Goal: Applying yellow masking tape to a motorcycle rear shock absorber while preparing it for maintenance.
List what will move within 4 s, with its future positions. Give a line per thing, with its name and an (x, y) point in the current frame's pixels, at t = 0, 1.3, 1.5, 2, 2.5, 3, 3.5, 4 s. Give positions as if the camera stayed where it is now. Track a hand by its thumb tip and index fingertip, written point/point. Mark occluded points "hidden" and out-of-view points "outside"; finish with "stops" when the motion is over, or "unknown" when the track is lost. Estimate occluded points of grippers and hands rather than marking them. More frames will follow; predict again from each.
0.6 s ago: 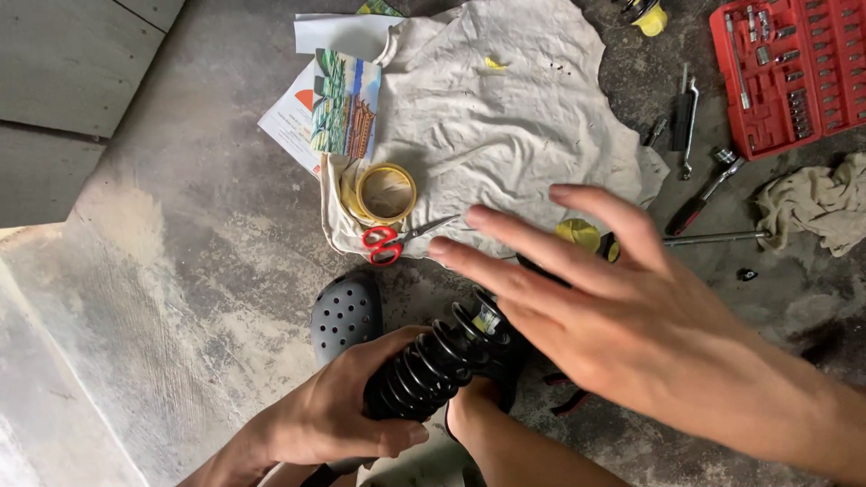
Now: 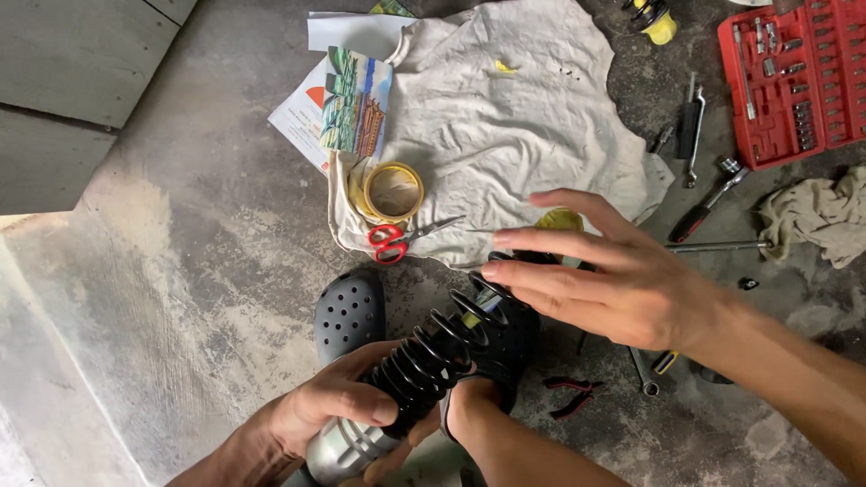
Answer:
black coil shock absorber with yellow tape: (444, 352) (431, 318) (456, 314) (479, 252) (478, 308) (469, 313) (455, 318) (441, 327)
left hand: (381, 409)/(456, 375) (401, 321)/(469, 344) (423, 310)/(480, 359) (384, 292)/(394, 220) (421, 311)/(439, 238) (433, 292)/(454, 240) (412, 289)/(444, 241) (373, 296)/(447, 235)
right hand: (518, 313)/(506, 305) (508, 263)/(458, 200) (515, 276)/(479, 243) (454, 345)/(452, 326) (444, 355)/(462, 342) (457, 383)/(467, 355) (472, 402)/(468, 359) (460, 395)/(494, 343)

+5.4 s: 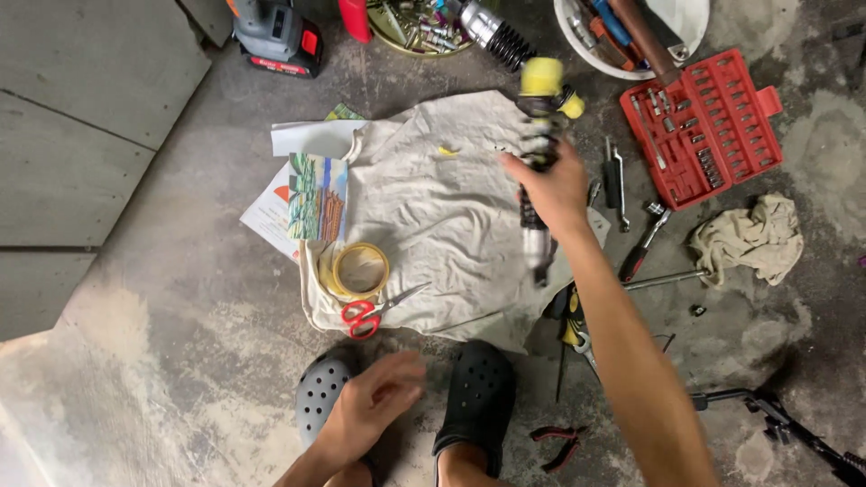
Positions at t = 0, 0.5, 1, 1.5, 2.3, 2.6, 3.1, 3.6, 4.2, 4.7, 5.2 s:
black coil shock absorber with yellow tape: (539, 169) (476, 67) (473, 56) (449, 45) (449, 45) (449, 45) (449, 45) (471, 103) (554, 12) (547, 27) (553, 57)
yellow masking tape roll: (360, 269) (360, 269) (360, 269) (360, 269) (360, 269) (360, 269) (360, 269) (360, 269) (360, 269) (360, 269) (354, 226)
colorful picture card: (317, 198) (317, 198) (317, 198) (317, 198) (275, 167) (278, 194) hidden hidden hidden hidden hidden
large white cloth: (440, 223) (440, 223) (440, 223) (440, 223) (440, 223) (432, 194) (455, 218) stops
left hand: (412, 398)/(412, 357) (389, 406)/(402, 391) (393, 422)/(402, 413) (343, 268)/(339, 246) (289, 199)/(301, 167) (304, 231)/(330, 204) (292, 219)/(294, 195) (342, 234)/(347, 208) (342, 243)/(347, 210) (339, 244)/(346, 213) (329, 221)/(331, 223)
right hand: (502, 156)/(524, 151) (441, 107)/(486, 61) (457, 95)/(489, 46) (449, 89)/(470, 46) (356, 196)/(319, 164) (378, 204)/(365, 198) (382, 184)/(376, 139) (466, 140)/(493, 112) (541, 29)/outside (541, 42)/(557, 12) (476, 264)/(489, 228)

